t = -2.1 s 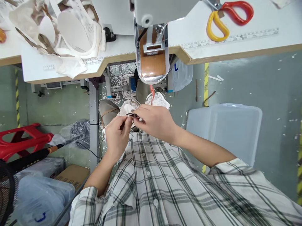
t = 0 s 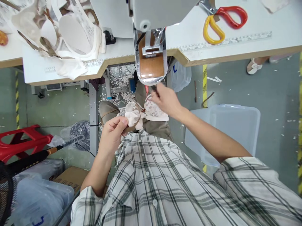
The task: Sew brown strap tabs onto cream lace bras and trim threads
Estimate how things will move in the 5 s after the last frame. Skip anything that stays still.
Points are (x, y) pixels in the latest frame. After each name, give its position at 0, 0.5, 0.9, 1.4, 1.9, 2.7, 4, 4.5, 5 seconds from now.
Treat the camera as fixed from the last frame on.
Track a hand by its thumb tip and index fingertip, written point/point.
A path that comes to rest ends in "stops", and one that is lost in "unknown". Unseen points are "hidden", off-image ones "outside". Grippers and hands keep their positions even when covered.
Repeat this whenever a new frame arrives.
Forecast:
cream lace bra with brown straps: (141, 113) (133, 112) (138, 113) (143, 116) (138, 111) (137, 111) (135, 112) stops
small black thread snips on red cord: (154, 90) (142, 108) (143, 106) (155, 94) (143, 119) (141, 122) (136, 122) (145, 116) (155, 109)
left hand: (128, 118)/(128, 128) (130, 118)/(132, 127) (133, 119)/(134, 129) (133, 123)/(133, 133) (132, 122)/(133, 120) (131, 122)/(132, 126) (135, 125)/(137, 128) (136, 122)/(136, 127) (135, 122)/(134, 127)
right hand: (150, 96)/(156, 96) (135, 119)/(133, 112) (136, 113)/(139, 115) (154, 101)/(156, 101) (141, 124)/(139, 123) (138, 124)/(138, 126) (140, 121)/(141, 122) (143, 121)/(146, 122) (145, 112)/(145, 113)

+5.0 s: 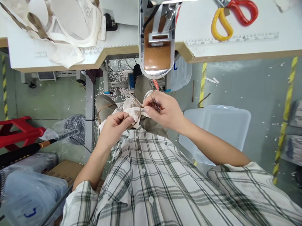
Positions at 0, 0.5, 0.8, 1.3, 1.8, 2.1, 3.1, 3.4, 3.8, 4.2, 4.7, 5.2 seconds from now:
small black thread snips on red cord: (156, 105) (147, 113) (153, 112) (151, 128) (146, 117) (141, 123) (146, 119) (139, 120) (145, 108) (149, 115) (140, 119) (139, 118)
left hand: (134, 118)/(132, 123) (135, 119)/(134, 125) (137, 121)/(135, 128) (139, 125)/(135, 131) (130, 120)/(130, 124) (129, 121)/(129, 126) (131, 121)/(131, 126) (133, 123)/(133, 128) (133, 122)/(132, 127) (131, 119)/(132, 122) stops
right hand: (145, 108)/(145, 109) (139, 118)/(139, 119) (143, 118)/(146, 121) (147, 120)/(151, 120) (143, 121)/(145, 125) (136, 125)/(140, 132) (137, 120)/(137, 121) (136, 119)/(138, 121) (143, 114)/(145, 116) (147, 117)/(146, 115) (138, 122)/(136, 118) (138, 121)/(136, 118)

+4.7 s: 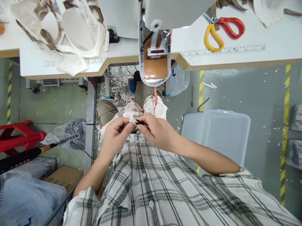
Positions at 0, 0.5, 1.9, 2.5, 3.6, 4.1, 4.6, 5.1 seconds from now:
cream lace bra with brown straps: (138, 110) (138, 110) (133, 110) (135, 115) (136, 113) (137, 110) (148, 118) (159, 111)
small black thread snips on red cord: (141, 123) (140, 122) (142, 120) (142, 111) (146, 105) hidden hidden hidden
left hand: (134, 123)/(134, 127) (133, 123)/(134, 127) (135, 124)/(136, 127) (136, 123)/(135, 129) (134, 121)/(134, 126) (130, 115)/(133, 122) (137, 117)/(142, 112) (142, 116)/(144, 121)
right hand: (139, 125)/(138, 122) (139, 125)/(138, 122) (138, 121)/(136, 119) (144, 113)/(144, 112) (145, 110)/(145, 112) (138, 126)/(143, 104) (149, 113)/(144, 118) (174, 96)/(174, 89)

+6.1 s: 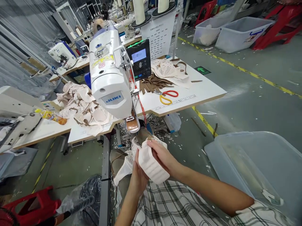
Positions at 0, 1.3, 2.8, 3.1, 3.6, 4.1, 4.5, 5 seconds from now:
cream lace bra with brown straps: (147, 162) (144, 148) (141, 149) (143, 142) (150, 146) (150, 143) (141, 143) (139, 148)
left hand: (132, 159)/(137, 147) (136, 157)/(132, 140) (136, 151)/(136, 155) (139, 151)/(137, 157) (141, 149)/(138, 158) (139, 147)/(135, 156) (140, 144)/(137, 152) (132, 148)/(132, 144)
right hand: (147, 140)/(148, 144) (140, 167)/(140, 171) (146, 141)/(147, 140) (137, 150)/(140, 150) (148, 80)/(153, 74) (137, 60)/(142, 56) (144, 144)/(144, 146) (142, 138)/(146, 140)

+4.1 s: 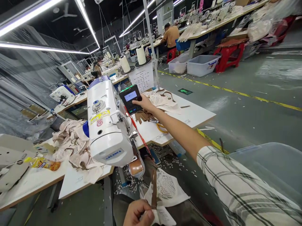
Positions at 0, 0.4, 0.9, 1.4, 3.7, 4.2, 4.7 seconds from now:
cream lace bra with brown straps: (163, 195) (152, 199) (152, 203) (140, 202) (144, 178) stops
left hand: (152, 206)/(149, 218) (153, 203)/(150, 214) (143, 205)/(142, 197) outside/(125, 197) (142, 180)/(137, 166) stops
right hand: (131, 101)/(135, 96) (157, 206)/(157, 202) (152, 189)/(157, 189) (140, 187)/(142, 183) unknown

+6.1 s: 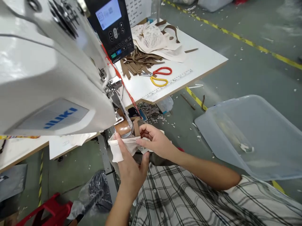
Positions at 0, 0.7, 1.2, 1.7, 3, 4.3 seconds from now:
cream lace bra with brown straps: (130, 147) (154, 142) (149, 145) (146, 146) (142, 150) (166, 140)
left hand: (147, 152)/(122, 138) (142, 163)/(146, 148) (137, 166)/(141, 171) (137, 163)/(136, 167) (134, 154)/(133, 155) (122, 154)/(119, 147)
right hand: (135, 141)/(137, 135) (147, 160)/(145, 154) (148, 161)/(150, 167) (143, 162)/(143, 164) (141, 158)/(140, 153) (210, 117)/(209, 117)

